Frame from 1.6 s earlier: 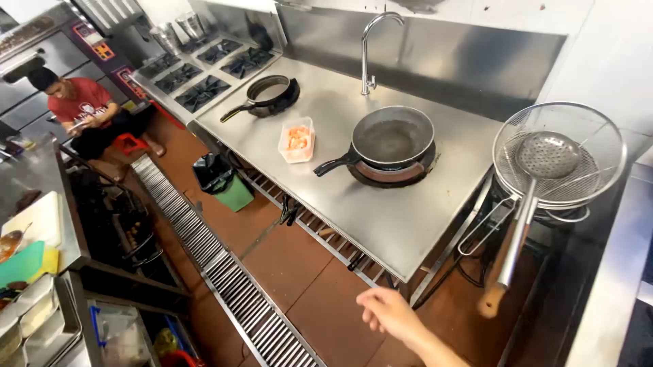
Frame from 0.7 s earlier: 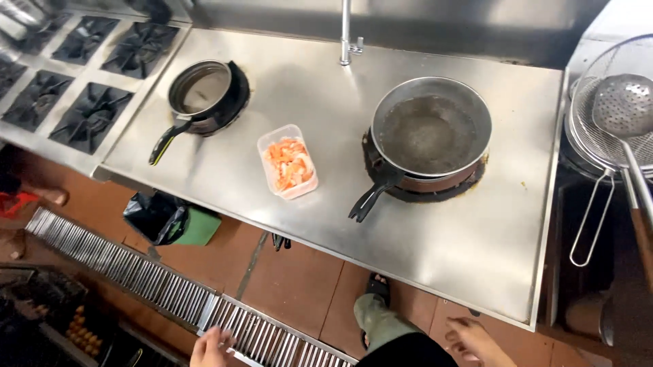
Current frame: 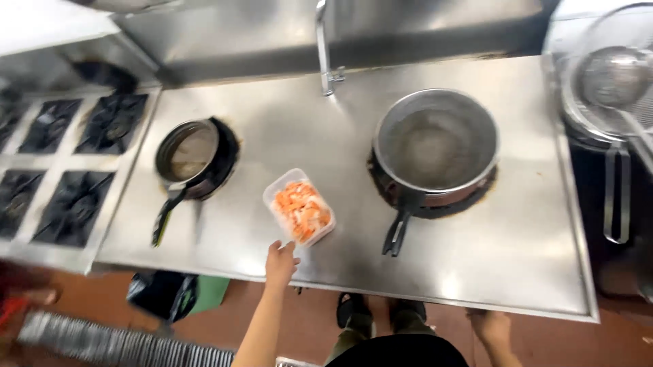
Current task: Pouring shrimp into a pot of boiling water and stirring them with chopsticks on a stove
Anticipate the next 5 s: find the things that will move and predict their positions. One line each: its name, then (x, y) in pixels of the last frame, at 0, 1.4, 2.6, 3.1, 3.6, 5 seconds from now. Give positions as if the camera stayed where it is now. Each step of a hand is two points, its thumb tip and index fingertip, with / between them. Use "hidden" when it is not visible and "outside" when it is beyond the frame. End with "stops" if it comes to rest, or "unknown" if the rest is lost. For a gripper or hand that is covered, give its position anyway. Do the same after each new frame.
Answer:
clear plastic container: (299, 208) (300, 212) (206, 213) (280, 234) (279, 244) (322, 209)
pile of shrimp: (302, 209) (301, 215) (177, 228) (274, 238) (267, 247) (324, 212)
left hand: (292, 243)/(280, 243) (285, 235)/(288, 231) (128, 308)/(190, 250) (258, 266)/(250, 235) (249, 297)/(244, 243) (317, 238)/(298, 220)
right hand: (469, 312)/(477, 309) (454, 300)/(452, 298) (390, 264)/(389, 250) (357, 253)/(352, 251) (290, 237)/(290, 223) (356, 264)/(357, 255)

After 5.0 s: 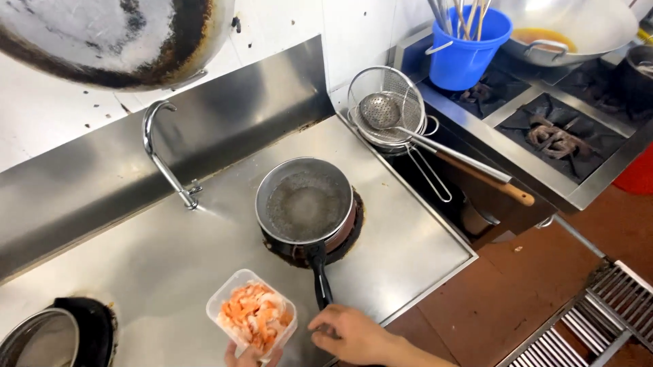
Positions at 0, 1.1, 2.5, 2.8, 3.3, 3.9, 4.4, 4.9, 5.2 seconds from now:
clear plastic container: (252, 314) (251, 324) (322, 228) (338, 185) (334, 169) (333, 171) (330, 168) (333, 167) (321, 167)
pile of shrimp: (255, 315) (259, 321) (335, 218) (345, 186) (337, 181) (331, 187) (328, 187) (327, 187) (322, 189)
left hand: (263, 346)/(232, 344) (258, 354)/(252, 356) (288, 347)/(285, 324) (283, 335)/(291, 323) (315, 319)/(321, 311) (290, 357)/(297, 344) (305, 345)/(308, 332) (365, 189)/(345, 176) (361, 186)/(354, 183)
right hand: (315, 339)/(310, 330) (334, 332)/(334, 333) (341, 234)/(352, 201) (345, 182)/(350, 162) (334, 164)/(345, 148) (333, 167)/(348, 146) (342, 168)/(345, 138) (346, 163)/(357, 144) (328, 169)/(344, 141)

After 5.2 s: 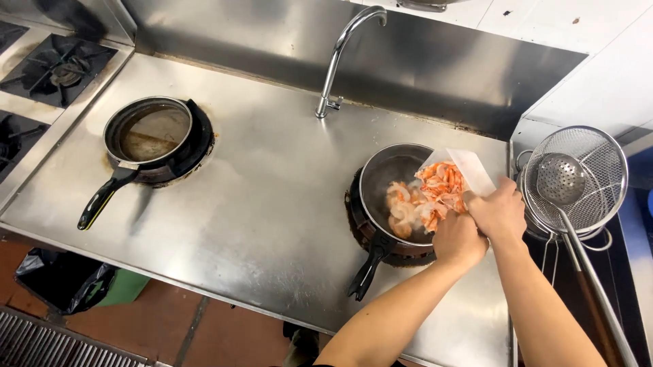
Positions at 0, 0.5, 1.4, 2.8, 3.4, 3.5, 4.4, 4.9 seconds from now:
clear plastic container: (456, 183) (442, 179) (433, 165) (597, 254) (573, 273) (573, 276) (518, 224) (485, 176)
pile of shrimp: (428, 197) (417, 203) (412, 209) stops
white paper towel: hidden hidden hidden (417, 161) (393, 178) (391, 178) (434, 151) (436, 175)
white paper towel: hidden hidden hidden (537, 260) (521, 275) (520, 279) (473, 239) (456, 209)
left hand: (478, 235)/(471, 224) (473, 219)/(479, 215) (482, 203)/(479, 205) (425, 135)/(422, 137) (395, 168)/(394, 162) (387, 176)/(383, 177) (433, 138)/(433, 134) (430, 204)/(437, 203)
right hand: (464, 192)/(502, 181) (441, 185)/(478, 161) (432, 182)/(459, 147) (592, 292)/(588, 286) (574, 305)/(567, 294) (571, 309)/(569, 302) (523, 258)/(519, 255) (491, 201)/(506, 207)

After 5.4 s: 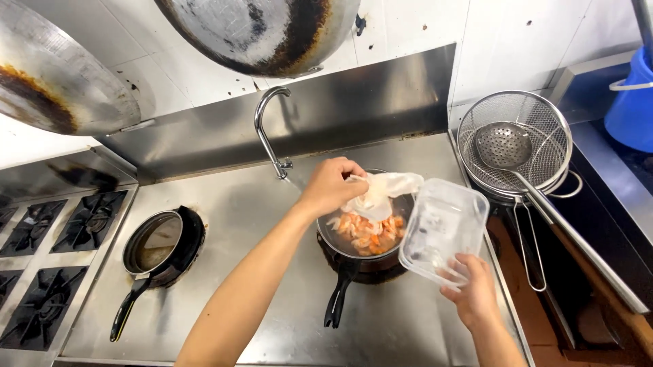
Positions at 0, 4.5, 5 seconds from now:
clear plastic container: (444, 231) (436, 294) (436, 294)
right hand: (457, 257)/(462, 256) outside outside

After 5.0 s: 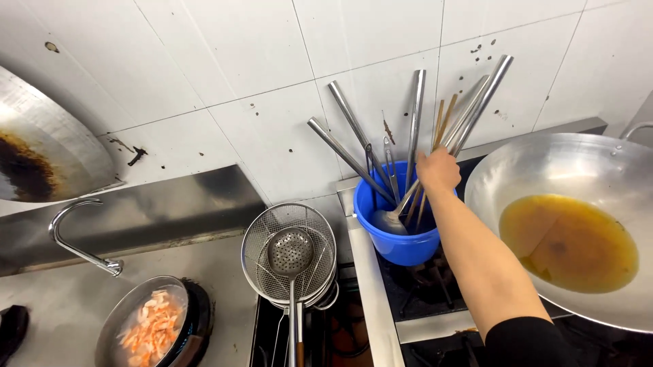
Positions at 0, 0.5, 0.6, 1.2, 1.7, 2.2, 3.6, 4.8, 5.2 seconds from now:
pair of long wooden chopsticks: (433, 161) (358, 191) (315, 345) outside outside outside outside outside outside
right hand: (422, 153)/(444, 152) (414, 249)/(416, 255) outside/(337, 351) outside outside outside/(98, 364) outside outside outside

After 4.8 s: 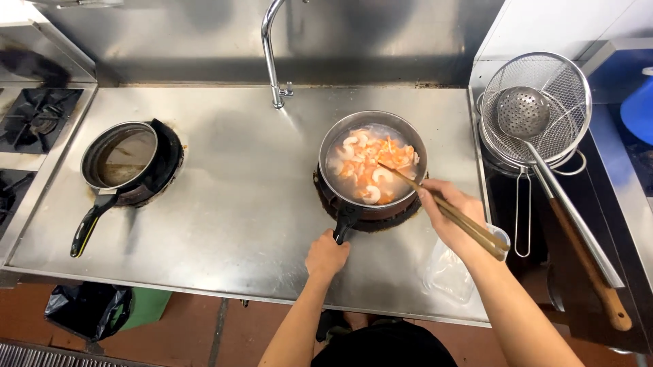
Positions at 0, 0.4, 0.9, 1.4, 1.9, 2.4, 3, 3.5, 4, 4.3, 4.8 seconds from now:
pair of long wooden chopsticks: (444, 208) (442, 191) (476, 208) (465, 227) (440, 232) (440, 204) (411, 199) (413, 218) (437, 220) (459, 214) (462, 213)
right hand: (424, 192)/(422, 184) (423, 180)/(418, 177) (447, 193)/(444, 191) (437, 210)/(434, 206) (414, 218)/(411, 214) (417, 187)/(415, 182) (390, 187)/(389, 186) (396, 201)/(395, 200) (413, 207)/(412, 201) (428, 200)/(429, 198) (426, 202)/(425, 201)

